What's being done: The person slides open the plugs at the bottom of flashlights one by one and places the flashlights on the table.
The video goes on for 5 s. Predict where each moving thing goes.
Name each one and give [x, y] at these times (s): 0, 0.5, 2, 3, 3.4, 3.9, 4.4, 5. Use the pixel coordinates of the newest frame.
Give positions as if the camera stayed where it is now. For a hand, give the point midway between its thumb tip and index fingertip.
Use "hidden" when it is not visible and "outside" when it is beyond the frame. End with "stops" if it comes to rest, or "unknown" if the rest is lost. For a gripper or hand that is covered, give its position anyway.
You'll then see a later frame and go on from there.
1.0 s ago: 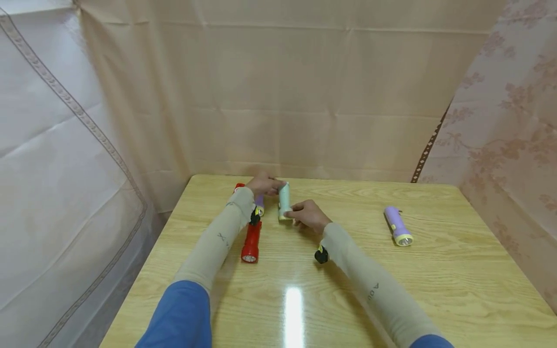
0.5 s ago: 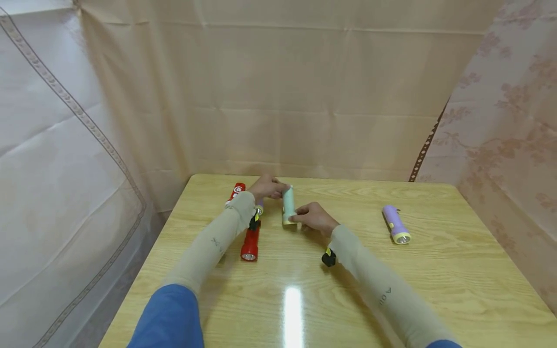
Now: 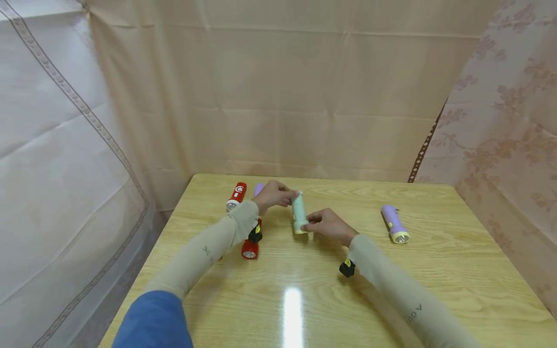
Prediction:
mint green flashlight: [298, 213] [311, 229] [319, 251] [320, 258] stops
left hand: [298, 194] [311, 210] [319, 235] [323, 249] [322, 251] [323, 243] stops
right hand: [302, 224] [314, 240] [319, 264] stops

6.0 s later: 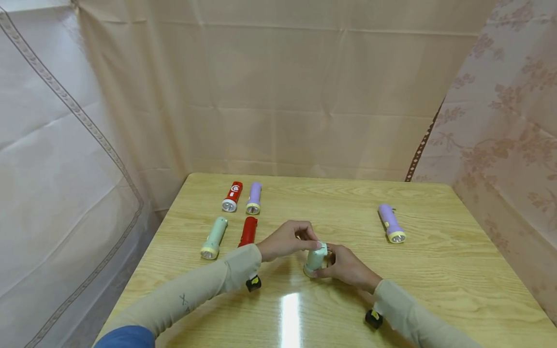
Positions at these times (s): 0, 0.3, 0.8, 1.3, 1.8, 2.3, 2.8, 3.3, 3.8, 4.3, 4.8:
mint green flashlight: [315, 260] [315, 260] [316, 260] [315, 260] [315, 259] [313, 256] [310, 252] [308, 252] [308, 252] [307, 253] [313, 248]
left hand: [320, 244] [320, 244] [321, 245] [321, 246] [320, 251] [319, 246] [311, 233] [308, 230] [306, 232] [305, 232] [310, 227]

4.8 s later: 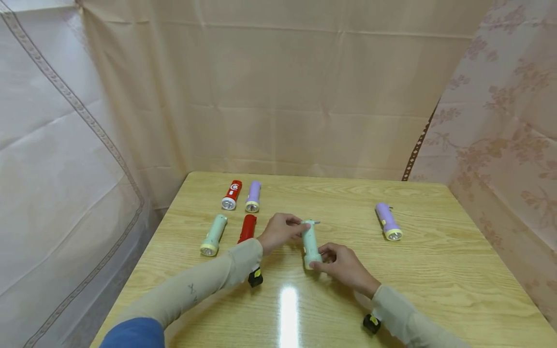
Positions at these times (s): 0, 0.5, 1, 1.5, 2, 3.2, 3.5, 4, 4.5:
mint green flashlight: [311, 245] [322, 236] [334, 230] [343, 225] [350, 223] [358, 219] stops
left hand: [308, 225] [320, 217] [333, 212] [340, 207] [347, 205] [356, 204] [358, 203] [357, 205] [358, 209]
right hand: [314, 259] [325, 250] [337, 244] [346, 238] [353, 235] [362, 230] [363, 229] stops

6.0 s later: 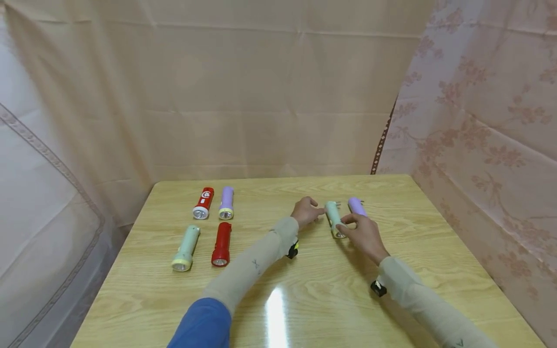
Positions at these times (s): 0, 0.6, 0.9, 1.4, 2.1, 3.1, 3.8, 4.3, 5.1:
left hand: [323, 208] [314, 217] [308, 224] [301, 246] [294, 253] [242, 221] [222, 213] [217, 215] [222, 218]
right hand: [340, 223] [334, 225] [326, 231] [312, 250] [303, 261] [279, 260] [256, 262] [241, 258] [228, 255]

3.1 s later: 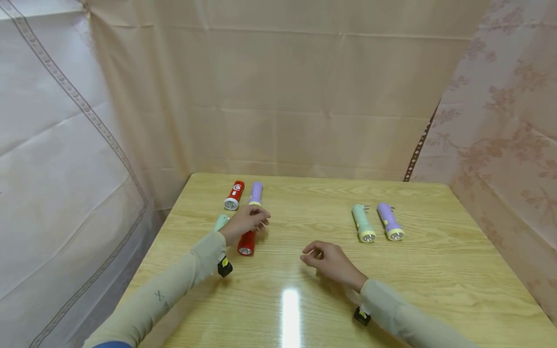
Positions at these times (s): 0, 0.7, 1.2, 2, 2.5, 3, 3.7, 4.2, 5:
plain red flashlight: [247, 240] [247, 240] [247, 240] [247, 240] [250, 235] [250, 235] [250, 234] [251, 233] [269, 238]
left hand: [270, 216] [251, 206] [246, 208] [250, 211] [250, 213] [253, 214] [256, 216] [255, 215] [270, 218]
right hand: [303, 256] [280, 256] [266, 250] [254, 246] [251, 247] [252, 249] [252, 248] [253, 246] [272, 250]

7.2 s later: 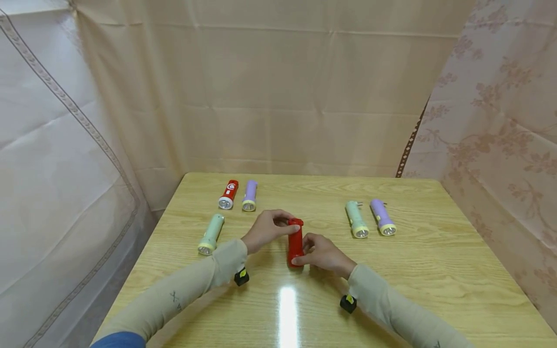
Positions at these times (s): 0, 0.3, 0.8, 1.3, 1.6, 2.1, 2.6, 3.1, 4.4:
left hand: [298, 224] [299, 228] [300, 239] stops

